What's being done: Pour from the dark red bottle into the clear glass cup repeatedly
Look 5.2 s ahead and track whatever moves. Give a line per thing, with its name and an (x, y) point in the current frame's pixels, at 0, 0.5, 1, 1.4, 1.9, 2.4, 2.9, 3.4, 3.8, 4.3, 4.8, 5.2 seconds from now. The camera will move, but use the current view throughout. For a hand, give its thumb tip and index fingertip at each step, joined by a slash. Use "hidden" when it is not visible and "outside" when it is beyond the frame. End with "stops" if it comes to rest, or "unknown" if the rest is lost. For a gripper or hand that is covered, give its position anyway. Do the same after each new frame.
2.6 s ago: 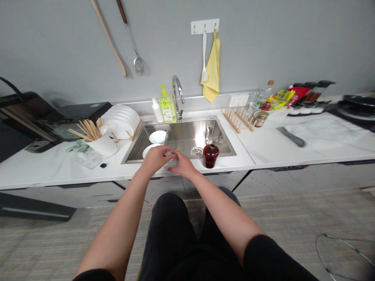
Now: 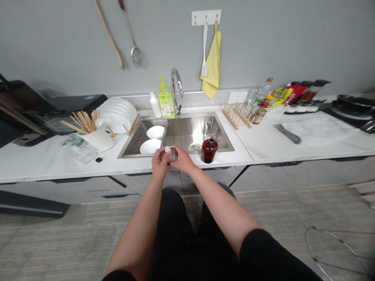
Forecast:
clear plastic bottle: (172, 155) (172, 155) (172, 155) (172, 155) (172, 155) (172, 155) (168, 155) (112, 149) (103, 147) (109, 145) stops
black bottle cap: (98, 159) (98, 159) (98, 159) (98, 159) (98, 159) (98, 159) (98, 159) (98, 159) (98, 159) (98, 159) (103, 161) (175, 146)
left hand: (168, 152)/(166, 150) (169, 153)/(167, 149) (170, 153)/(167, 150) (166, 152)/(168, 149) (169, 154)/(166, 148) (169, 153)/(169, 150) (173, 157)/(165, 148) (119, 147)/(106, 145) (113, 151)/(100, 148) (105, 163)/(93, 158) (111, 159)/(106, 157) (178, 149)/(175, 143)
right hand: (167, 164)/(168, 148) (167, 164)/(168, 148) (167, 163)/(168, 148) (166, 164)/(168, 148) (167, 164)/(168, 149) (167, 164)/(168, 149) (168, 164)/(168, 148) (164, 167)/(167, 145) (165, 166)/(166, 147) (166, 166)/(165, 148) (166, 165)/(165, 149) (205, 164)/(207, 163)

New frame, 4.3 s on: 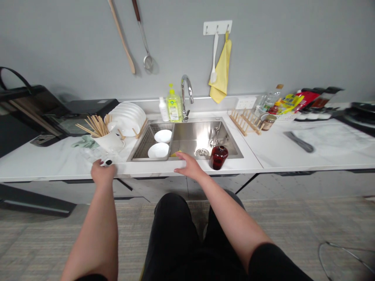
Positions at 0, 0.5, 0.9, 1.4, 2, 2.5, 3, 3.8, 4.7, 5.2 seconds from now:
dark red bottle: (219, 157) (219, 157) (219, 157) (220, 158) (222, 157) (222, 157) (222, 157) (222, 157) (125, 157) (95, 161)
black bottle cap: (108, 162) (114, 164) (188, 153) (222, 144) (224, 150) (223, 149) (225, 151) (222, 150) (118, 150) (87, 155)
left hand: (115, 166)/(104, 161) (121, 163)/(117, 160) (189, 155)/(186, 149) (224, 144)/(219, 141) (227, 148)/(222, 147) (229, 147)/(222, 141) (218, 144)/(221, 142) (225, 148)/(225, 147) (138, 158)/(119, 152) (108, 160)/(91, 160)
right hand: (175, 171)/(175, 153) (174, 171)/(174, 155) (216, 172)/(218, 171) (213, 163)/(217, 147) (213, 163)/(215, 148) (214, 163)/(214, 148) (213, 164)/(214, 148) (213, 163)/(214, 150) (213, 161)/(210, 150) (209, 162)/(208, 155)

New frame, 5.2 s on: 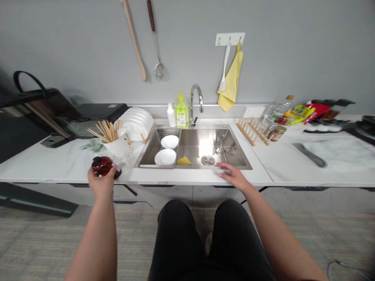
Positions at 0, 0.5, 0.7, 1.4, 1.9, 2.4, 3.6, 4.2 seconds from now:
dark red bottle: (105, 167) (107, 166) (107, 166) (107, 166) (106, 165) (106, 167) (231, 169) (229, 169)
black bottle cap: (97, 161) (98, 158) (98, 158) (98, 158) (97, 158) (95, 160) (232, 161) (232, 160)
left hand: (117, 166)/(100, 165) (151, 165)/(149, 163) (185, 161)/(184, 156) (118, 168)/(98, 168) (119, 166)/(96, 167) (119, 166)/(95, 164) (232, 161)/(235, 157) (234, 160)/(235, 157)
right hand: (219, 174)/(217, 165) (221, 163)/(220, 161) (221, 158)/(219, 155) (219, 160)/(217, 158) (220, 160)/(217, 158) (219, 160)/(217, 157) (224, 178)/(226, 159) (222, 178)/(225, 159)

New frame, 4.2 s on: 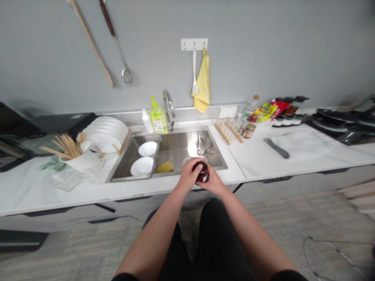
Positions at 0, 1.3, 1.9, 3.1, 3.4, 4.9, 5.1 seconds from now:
black bottle cap: (199, 165) (198, 165) (198, 166) (196, 162) (157, 160) (76, 190) (78, 190)
left hand: (203, 164)/(205, 161) (201, 163)/(204, 161) (206, 164)/(201, 163) (200, 162)/(198, 160) (161, 161)/(158, 157) (83, 189)/(75, 189) (84, 188)/(77, 187)

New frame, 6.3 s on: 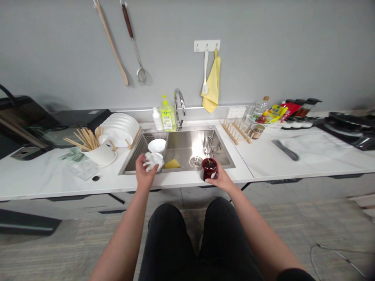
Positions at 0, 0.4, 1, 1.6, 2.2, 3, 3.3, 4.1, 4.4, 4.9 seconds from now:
clear plastic bottle: (155, 162) (176, 166) stops
white nozzle cap: (149, 157) (176, 160) (175, 162) (173, 162) (173, 161) (173, 161) (174, 162) (174, 161) (173, 160) (169, 162)
left hand: (157, 165)/(144, 155) (179, 171)/(171, 156) (177, 175)/(171, 158) (175, 175)/(168, 157) (175, 175)/(168, 157) (175, 175)/(168, 156) (175, 174)/(168, 156) (174, 174)/(168, 155) (174, 174)/(167, 154) (171, 169)/(164, 154)
right hand: (205, 179)/(211, 158) (186, 188)/(181, 177) (173, 166)/(178, 162) (171, 167)/(174, 159) (172, 165)/(172, 160) (171, 166)/(174, 159) (168, 169)/(173, 159) (168, 172)/(173, 159) (170, 175)/(177, 154) (171, 174)/(176, 158)

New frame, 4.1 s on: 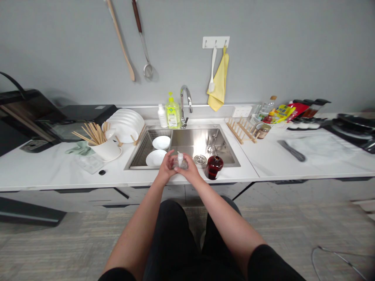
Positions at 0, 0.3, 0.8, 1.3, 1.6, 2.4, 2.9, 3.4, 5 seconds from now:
white nozzle cap: (180, 157) (179, 156) (175, 158) (174, 155) (172, 152) (173, 151) (170, 151) (170, 151) (111, 169)
left hand: (180, 170)/(174, 151) (181, 170)/(173, 150) (177, 165)/(170, 150) (179, 160)/(175, 153) (176, 156)/(173, 152) (175, 154)/(176, 146) (172, 153)/(171, 145) (171, 153)/(170, 146) (115, 168)/(110, 170)

